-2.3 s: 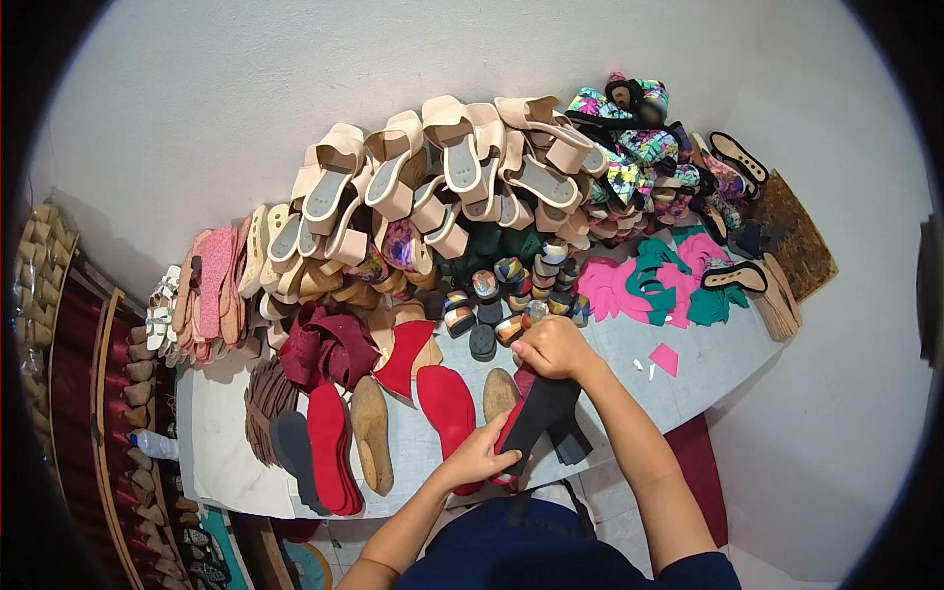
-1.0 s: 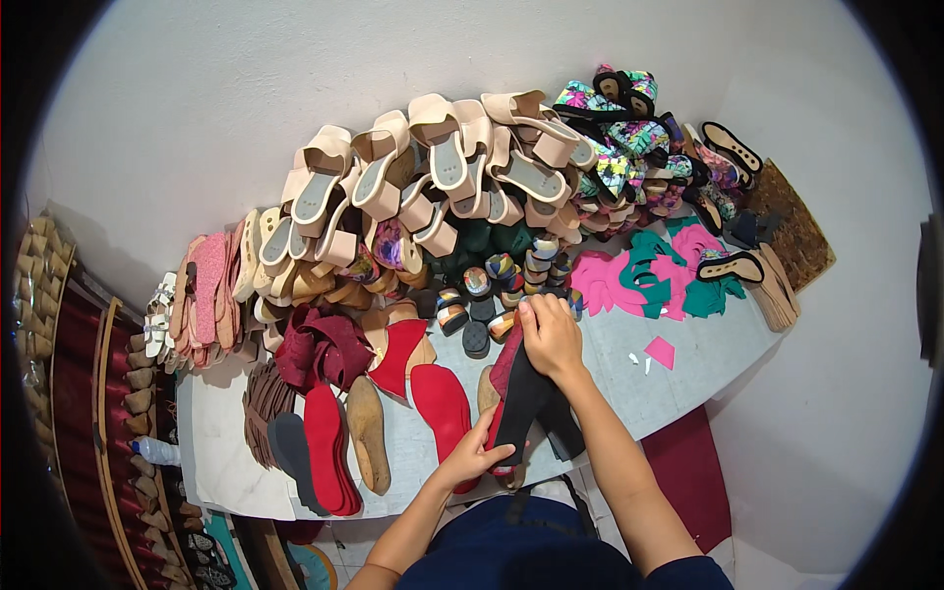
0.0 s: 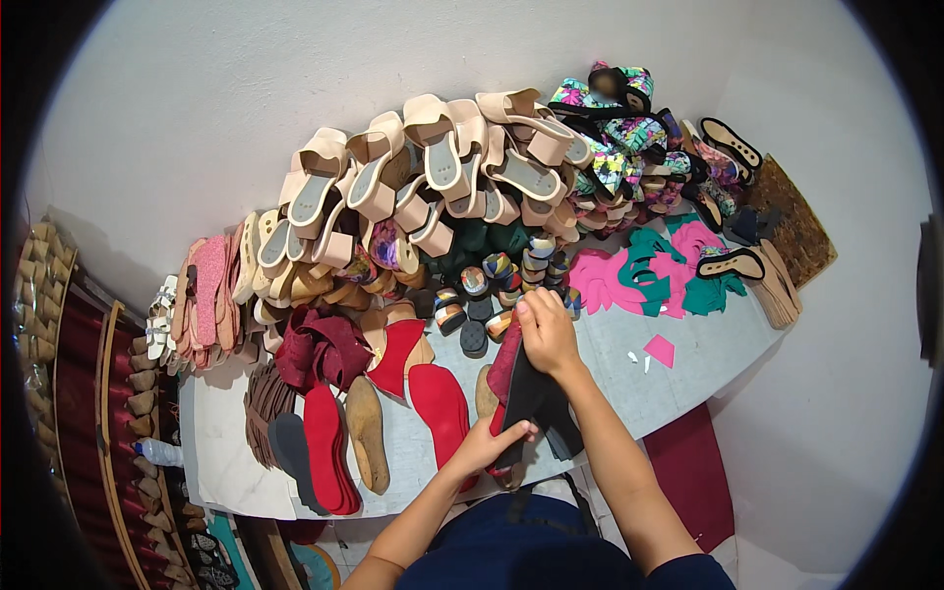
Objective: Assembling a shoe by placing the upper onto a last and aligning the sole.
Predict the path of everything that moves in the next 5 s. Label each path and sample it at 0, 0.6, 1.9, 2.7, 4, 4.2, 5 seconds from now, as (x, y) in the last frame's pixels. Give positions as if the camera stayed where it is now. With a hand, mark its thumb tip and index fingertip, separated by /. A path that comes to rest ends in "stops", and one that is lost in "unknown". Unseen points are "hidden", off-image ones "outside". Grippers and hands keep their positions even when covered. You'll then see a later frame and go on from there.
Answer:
red slide sandal with dark sole: (519, 389) (520, 386) (518, 392) (523, 394) (455, 386) (454, 392) (459, 406)
left hand: (526, 427)/(529, 419) (518, 428)/(501, 396) (526, 442)/(502, 400) (523, 440)/(524, 404) (460, 438)/(474, 422) (456, 437)/(475, 419) (450, 427)/(467, 416)
right hand: (521, 305)/(526, 309) (523, 303)/(528, 307) (513, 312)/(523, 303) (523, 309)/(530, 313) (440, 295)/(452, 313) (438, 300)/(457, 323) (451, 314)/(467, 340)

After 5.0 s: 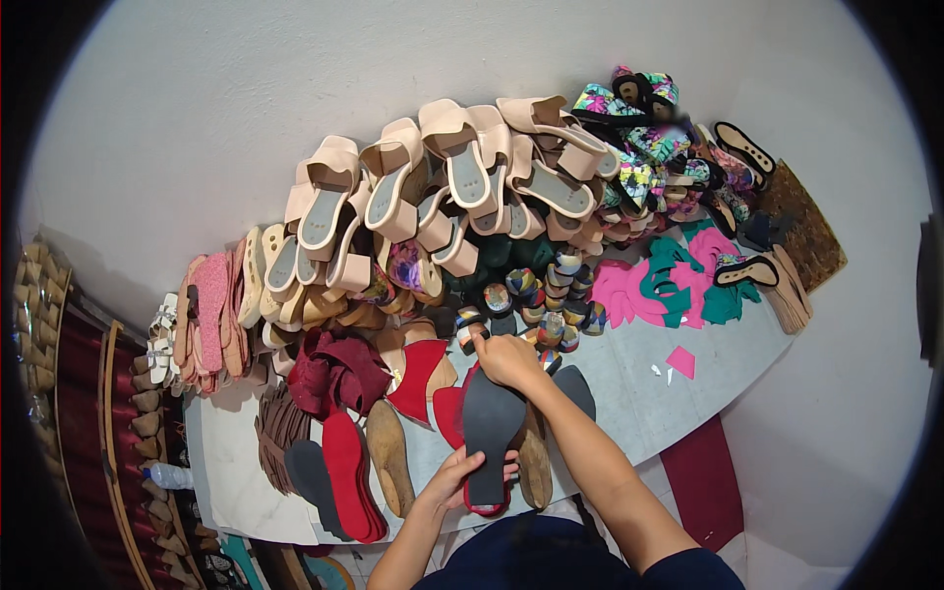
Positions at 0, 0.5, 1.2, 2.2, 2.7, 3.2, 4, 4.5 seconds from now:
red slide sandal with dark sole: (490, 431) (500, 438) (510, 432) (500, 436) (498, 430) (488, 430) (472, 429) (477, 403)
multicolored block heel: (550, 327) (550, 327) (550, 327) (550, 327) (550, 327) (552, 328) (545, 377) (530, 412)
left hand: (483, 455)/(497, 440) (487, 421)/(489, 415) (502, 428)/(513, 435) (487, 379)/(495, 390) (482, 387)/(487, 388) unknown
right hand: (477, 336)/(493, 360) (485, 343)/(502, 364) (488, 335)/(500, 356) (475, 342)/(491, 359) (484, 330)/(495, 346) (541, 336)/(565, 318) (546, 391)/(551, 367) (521, 433)/(542, 395)

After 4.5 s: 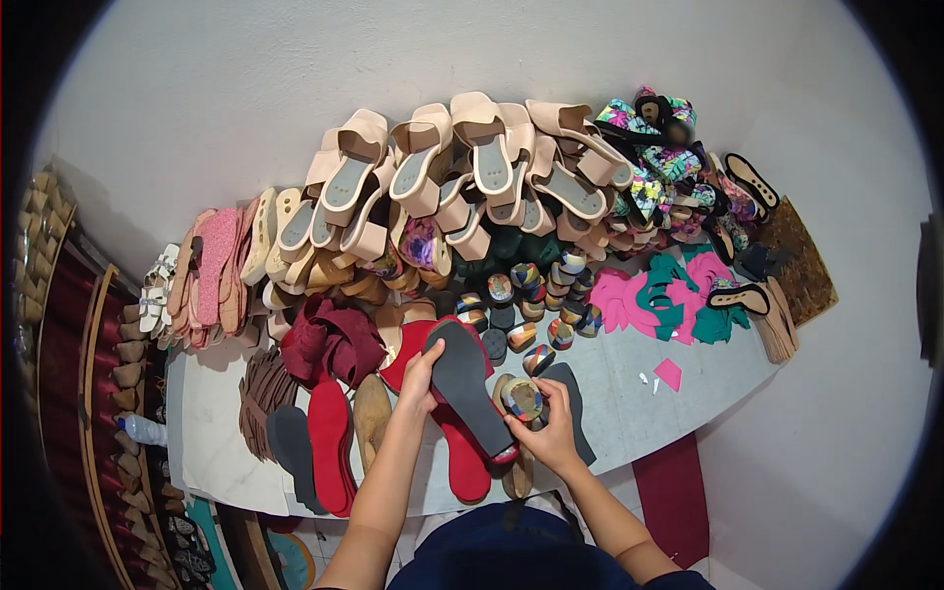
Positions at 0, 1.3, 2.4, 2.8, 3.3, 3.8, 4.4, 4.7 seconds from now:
red slide sandal with dark sole: (469, 386) (486, 359) (477, 356) (479, 356) (484, 352) (481, 360) (479, 375) (479, 379)
multicolored block heel: (522, 398) (524, 424) (528, 426) (527, 422) (524, 419) hidden hidden hidden
left hand: (441, 341)/(452, 343) (459, 314)/(464, 316) (440, 323)/(448, 314) (429, 325)/(423, 317) (491, 379)/(468, 350) (511, 386)/(489, 376) (503, 401)/(470, 379) (495, 406)/(481, 382)
right hand: (511, 419)/(536, 382) (518, 436)/(534, 406) (519, 435)/(526, 399) (514, 432)/(541, 390) (529, 420)/(528, 393) (527, 424)/(517, 415) (503, 448)/(494, 437) (492, 459)/(483, 453)

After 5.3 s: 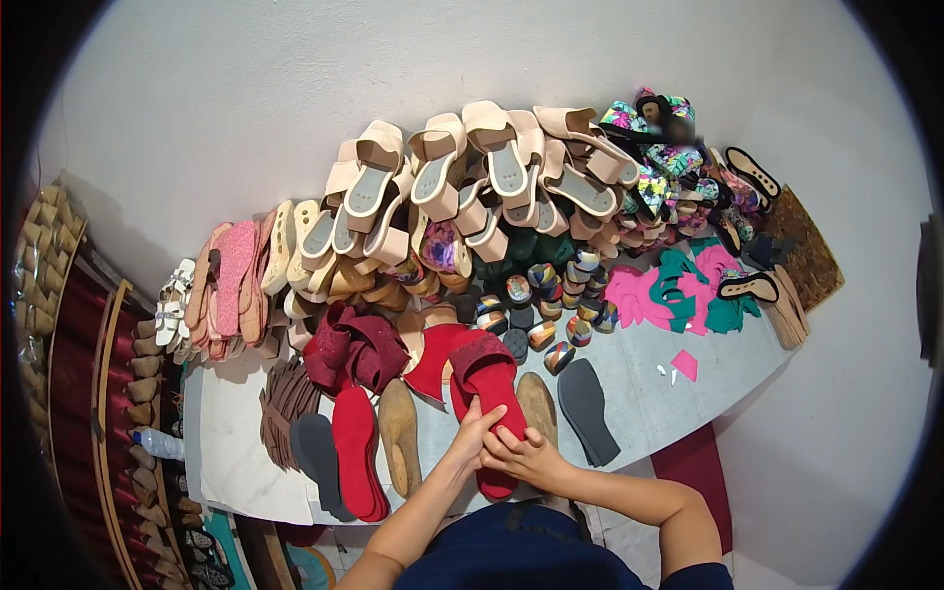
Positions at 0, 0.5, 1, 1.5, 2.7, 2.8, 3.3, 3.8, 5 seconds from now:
red slide sandal with dark sole: (490, 389) (497, 384) (524, 388) (545, 395) (557, 389) (556, 387) (552, 382) stops
left hand: (502, 404)/(497, 388) (511, 408)/(498, 382) (529, 433)/(505, 391) (549, 445)/(523, 397) (558, 442)/(530, 386) (557, 442)/(529, 386) (555, 431)/(528, 379) (554, 430)/(524, 383) (524, 422)/(532, 400)
right hand: (504, 461)/(487, 453) (502, 469)/(489, 456) (585, 351)/(560, 349) (559, 336)/(546, 328) (591, 317)/(544, 311) (586, 322)/(545, 312) (580, 306)/(538, 309) (581, 318)/(558, 309) (563, 335)/(555, 326)

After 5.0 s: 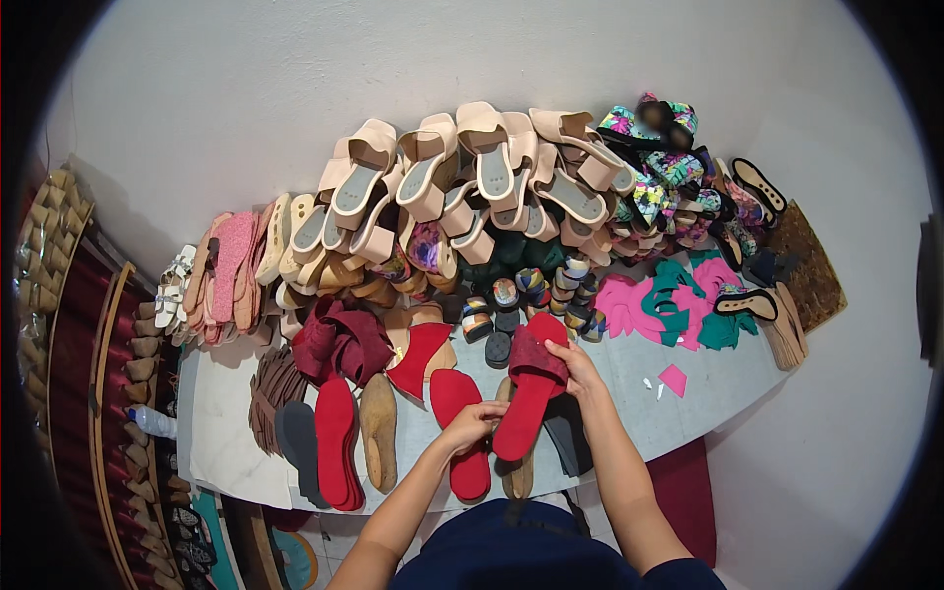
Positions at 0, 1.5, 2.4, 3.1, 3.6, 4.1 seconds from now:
red slide sandal with dark sole: (533, 383) (543, 368) (555, 364) (548, 365) (540, 362) (539, 359)
left hand: (502, 425)/(513, 404) (496, 398)/(511, 400) (506, 417)/(499, 390) (486, 391)/(517, 389) (500, 397)/(520, 388) (508, 403)/(518, 387)
right hand: (547, 342)/(541, 332) (559, 322)/(551, 314) (571, 317)/(561, 309) (562, 319)/(552, 313) (557, 314)/(552, 306) (554, 311)/(553, 303)

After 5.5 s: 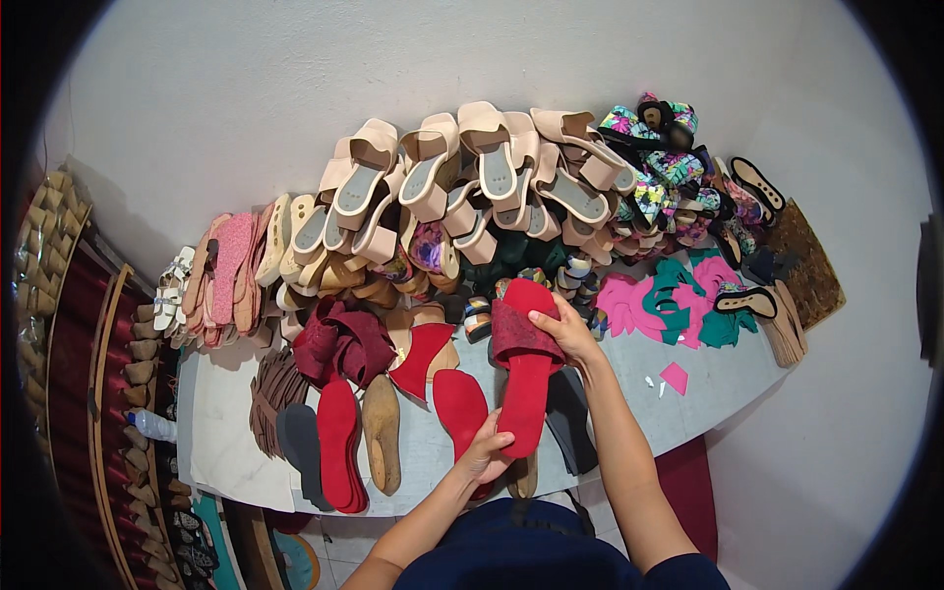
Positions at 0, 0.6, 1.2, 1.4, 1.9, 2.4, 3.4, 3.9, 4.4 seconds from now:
left hand: (502, 430)/(519, 402) (527, 437)/(524, 410) (519, 440)/(518, 410) (524, 448)/(526, 418) (521, 445)/(527, 420) (522, 441)/(526, 416) stops
right hand: (531, 312)/(530, 296) (529, 317)/(527, 299) (549, 317)/(532, 305) (587, 313)/(526, 305) (580, 305)/(518, 306) (588, 304)/(525, 301) (572, 301)/(524, 300) (571, 297)/(526, 298) (562, 298)/(530, 301)

